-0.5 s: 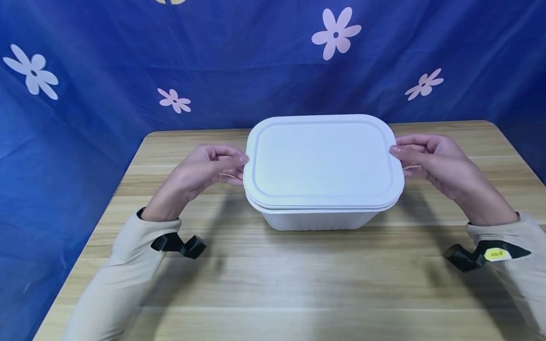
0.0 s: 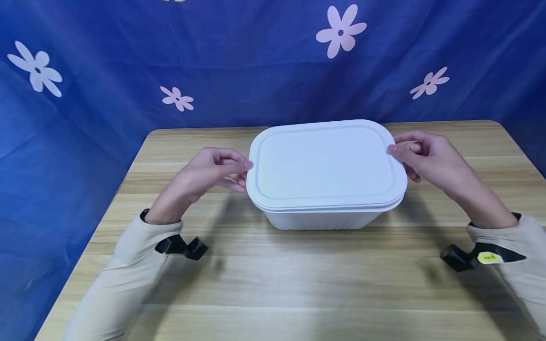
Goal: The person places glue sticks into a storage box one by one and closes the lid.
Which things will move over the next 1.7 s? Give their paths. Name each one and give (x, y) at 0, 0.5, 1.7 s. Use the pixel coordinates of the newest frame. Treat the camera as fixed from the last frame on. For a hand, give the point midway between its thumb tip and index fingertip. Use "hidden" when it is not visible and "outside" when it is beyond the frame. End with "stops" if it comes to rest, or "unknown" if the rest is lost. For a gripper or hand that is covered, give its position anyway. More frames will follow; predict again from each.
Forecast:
left hand: (235, 168) (237, 167) (281, 154)
right hand: (377, 146) (378, 148) (347, 151)

